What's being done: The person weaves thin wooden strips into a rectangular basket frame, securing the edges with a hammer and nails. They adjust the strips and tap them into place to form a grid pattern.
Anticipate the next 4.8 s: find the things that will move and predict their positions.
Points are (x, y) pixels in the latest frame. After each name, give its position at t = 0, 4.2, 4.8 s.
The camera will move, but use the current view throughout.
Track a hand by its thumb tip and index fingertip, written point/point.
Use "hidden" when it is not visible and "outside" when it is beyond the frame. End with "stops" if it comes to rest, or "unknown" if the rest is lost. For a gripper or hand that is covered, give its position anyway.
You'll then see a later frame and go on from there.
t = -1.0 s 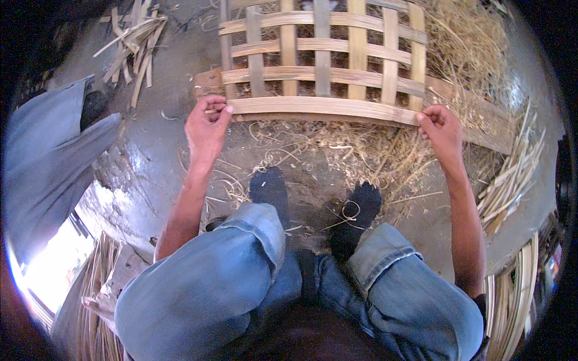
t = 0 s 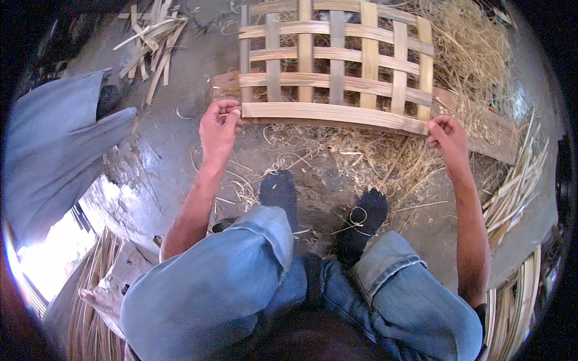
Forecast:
left hand: (235, 112)/(233, 105) (192, 124)/(195, 117) (233, 120)/(227, 105)

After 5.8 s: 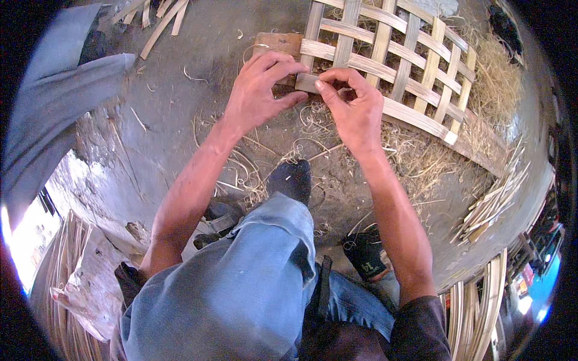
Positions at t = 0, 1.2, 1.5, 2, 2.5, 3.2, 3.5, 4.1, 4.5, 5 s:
claw hammer with orange and green handle: hidden hidden hidden hidden hidden hidden hidden (514, 117) (533, 192) (525, 226)
left hand: (302, 95)/(304, 67) (297, 91)/(299, 71) (295, 89)/(297, 70) (295, 90)/(300, 70) (285, 92)/(294, 73) (282, 84)/(280, 76) (284, 86)/(280, 81) (279, 87)/(274, 81) (283, 85)/(279, 80) (291, 82)/(285, 78)
right hand: (319, 87)/(322, 79) (316, 86)/(319, 78) (312, 82)/(314, 75) (311, 85)/(311, 78) (302, 95)/(300, 85) (359, 85)/(366, 72) (508, 129)/(508, 130) (514, 123)/(512, 126) (521, 194)/(519, 198) (531, 207)/(528, 213)

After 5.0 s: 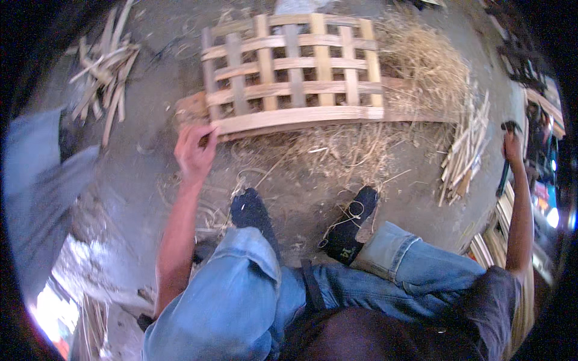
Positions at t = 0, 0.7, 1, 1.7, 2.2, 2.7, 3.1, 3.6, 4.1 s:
claw hammer with orange and green handle: (508, 152) (470, 114) (472, 98) outside (264, 147) (251, 145) (252, 146) (258, 149) (251, 149)
pale bamboo edging strip: (298, 116) (285, 119) (279, 122) (259, 126) (275, 125) (265, 124) (264, 124) (259, 125) (259, 125)
left hand: (217, 131)/(211, 130) (227, 128)/(221, 127) (230, 129)/(224, 126) (229, 129)/(222, 127) (234, 130)/(222, 123) (231, 129)/(221, 125) (232, 128)/(221, 123) (218, 112)/(206, 93) (229, 116)/(216, 85)
right hand: (507, 131)/(506, 138) (465, 104)/(465, 96) (465, 97)/(467, 76) outside (255, 147)/(263, 144) (247, 150)/(253, 142) (248, 149)/(255, 139) (253, 156)/(259, 149) (241, 155)/(248, 146)

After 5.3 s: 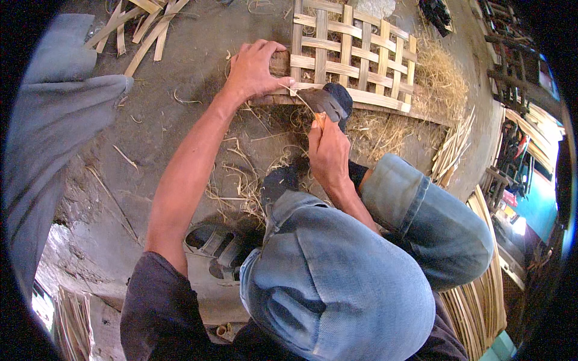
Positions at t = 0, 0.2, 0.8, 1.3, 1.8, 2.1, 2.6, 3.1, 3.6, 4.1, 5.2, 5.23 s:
claw hammer with orange and green handle: (320, 118) (317, 119) (316, 121) (328, 118) (316, 120) (337, 117) (346, 119) (343, 113) (337, 76) (334, 107) (339, 129) (343, 132)
right hand: (315, 123)/(318, 122) (311, 124)/(315, 121) (313, 128)/(317, 125) (318, 120)/(319, 119) (309, 122)/(313, 125) (326, 115)/(328, 109) (336, 128)/(340, 117) (330, 121)/(337, 109) (332, 93)/(334, 86) (331, 120)/(334, 122) (319, 134)/(322, 135) (322, 136)/(324, 137)

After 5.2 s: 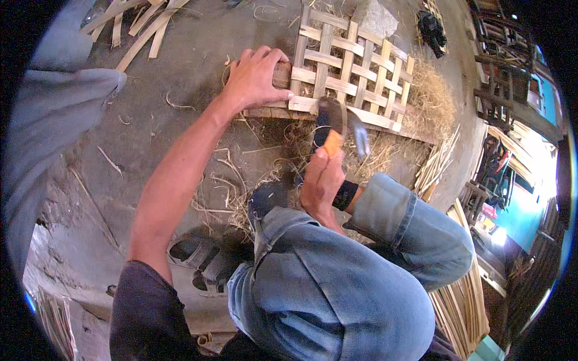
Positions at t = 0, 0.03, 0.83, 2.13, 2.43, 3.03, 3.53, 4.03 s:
claw hammer with orange and green handle: (332, 143) (336, 145) (325, 136) (322, 146) (327, 146) (316, 120) (350, 101) (401, 168)
left hand: (285, 93)/(281, 59) (286, 93)/(281, 59) (289, 52)/(270, 35) (293, 64)/(286, 50) (295, 60)/(287, 46) (292, 56)/(288, 43) (293, 60)/(282, 49) (278, 40)/(265, 41)
right hand: (313, 147)/(315, 148) (316, 148)/(317, 149) (313, 145)/(311, 149) (303, 146)/(308, 141) (307, 144)/(313, 142) (301, 127)/(307, 132) (334, 108)/(336, 113) (397, 174)/(398, 168)

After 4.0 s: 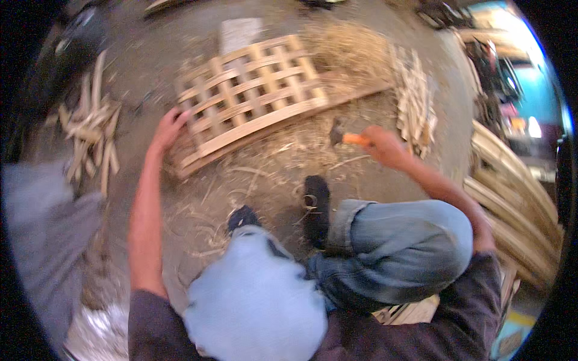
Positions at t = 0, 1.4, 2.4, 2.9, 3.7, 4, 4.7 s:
claw hammer with orange and green handle: (356, 139) (356, 175) stops
left hand: (188, 112)/(186, 116) (175, 128)/(170, 135) (181, 126)/(179, 125) (185, 117)/(179, 123) (188, 118)/(181, 123) (187, 115)/(183, 120) (247, 142)/(242, 131)
right hand: (365, 145)/(363, 138) (309, 27)/(311, 24) (304, 24)/(307, 23) (306, 17)/(307, 12) (310, 12)/(312, 9) (338, 11)/(340, 7) (258, 122)/(254, 120)

